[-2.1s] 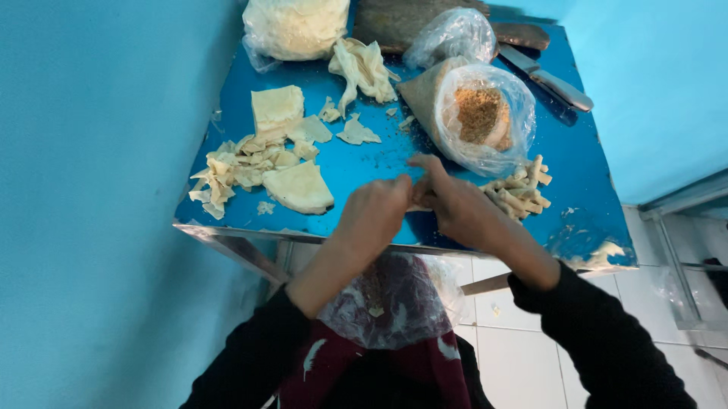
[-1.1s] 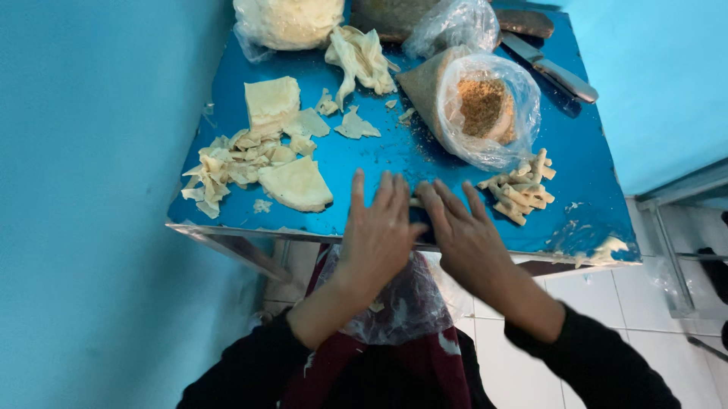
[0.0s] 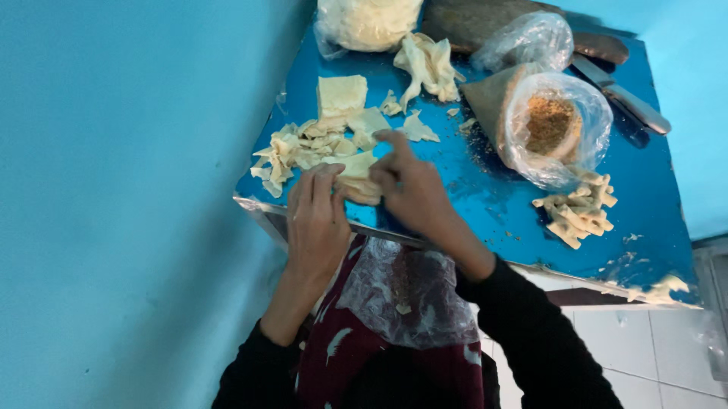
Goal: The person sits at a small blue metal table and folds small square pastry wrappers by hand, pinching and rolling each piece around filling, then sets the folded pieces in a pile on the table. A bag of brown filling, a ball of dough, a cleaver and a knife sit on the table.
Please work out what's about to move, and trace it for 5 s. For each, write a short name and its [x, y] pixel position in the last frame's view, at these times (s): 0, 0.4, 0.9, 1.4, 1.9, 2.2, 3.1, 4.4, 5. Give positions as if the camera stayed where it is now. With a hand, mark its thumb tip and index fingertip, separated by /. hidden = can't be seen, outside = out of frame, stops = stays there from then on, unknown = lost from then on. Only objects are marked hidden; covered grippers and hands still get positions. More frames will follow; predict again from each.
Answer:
thin pale pastry wrapper: [357, 173] [434, 154] [441, 210] [447, 212] [451, 225] [447, 212] [466, 216] [447, 227] [447, 227]
pale wedge-shaped pastry wrapper: hidden [435, 154] [440, 203] [444, 206] [448, 222] [445, 208] [334, 156] stops
left hand: [341, 190]/[340, 169] [363, 191]/[366, 181] [436, 221]/[444, 214] [441, 222]/[446, 220] [436, 220]/[447, 203] [441, 228]/[447, 213] [443, 254]/[454, 236] [416, 254]/[410, 243] [417, 254]/[429, 239]
right hand: [377, 174]/[379, 137] [454, 150]/[463, 126] [461, 218]/[477, 167] [459, 224]/[477, 184] [473, 218]/[492, 186] [457, 225]/[483, 186] [505, 228]/[491, 191] [657, 297]/[625, 276] [484, 218]/[446, 193]

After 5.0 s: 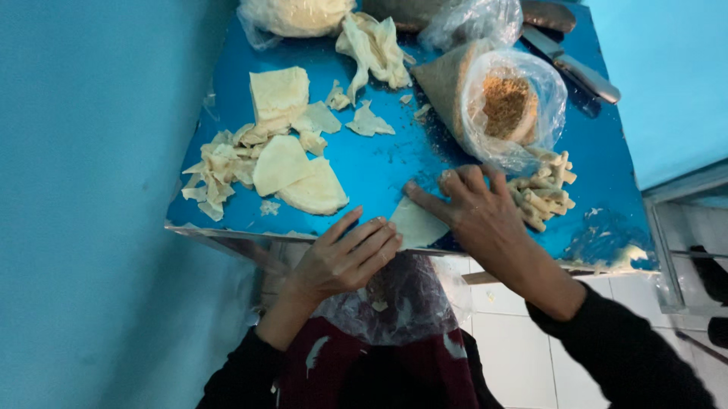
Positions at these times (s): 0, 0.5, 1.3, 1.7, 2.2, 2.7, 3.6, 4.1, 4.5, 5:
thin pale pastry wrapper: [417, 223] [417, 223] [417, 223] [417, 223] [406, 226] [414, 225] [413, 222] [408, 223] [410, 212] [406, 213]
left hand: [385, 253]/[396, 236] [391, 250]/[394, 238] [392, 246]/[386, 228] [387, 236]/[371, 227] [388, 230]/[376, 229] [387, 233]/[394, 224] [402, 247]/[406, 230] [396, 220]/[400, 224] [397, 231]/[400, 227] [395, 211]/[394, 212]
right hand: [450, 208]/[408, 187] [535, 153]/[503, 132] [495, 107]/[510, 67] [408, 217]/[409, 203] [437, 231]/[425, 206] [454, 227]/[439, 185] [428, 248]/[425, 204] [412, 219]/[392, 171] [428, 235]/[420, 200] [422, 222]/[414, 184]

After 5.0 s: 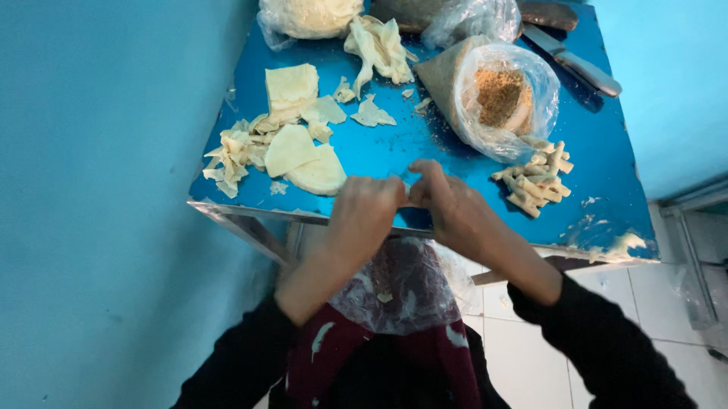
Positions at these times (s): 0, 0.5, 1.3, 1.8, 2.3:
pale wedge-shaped pastry wrapper: [289, 149] [289, 149] [289, 149] [305, 140] [411, 177]
left hand: [397, 198]/[396, 199] [388, 221]/[392, 219] [277, 160]/[268, 146] [289, 147]/[287, 142] [396, 176]/[406, 167]
right hand: [422, 209]/[413, 171] [426, 209]/[419, 174] [563, 170]/[597, 131] [365, 165]/[377, 116] [431, 173]/[428, 128]

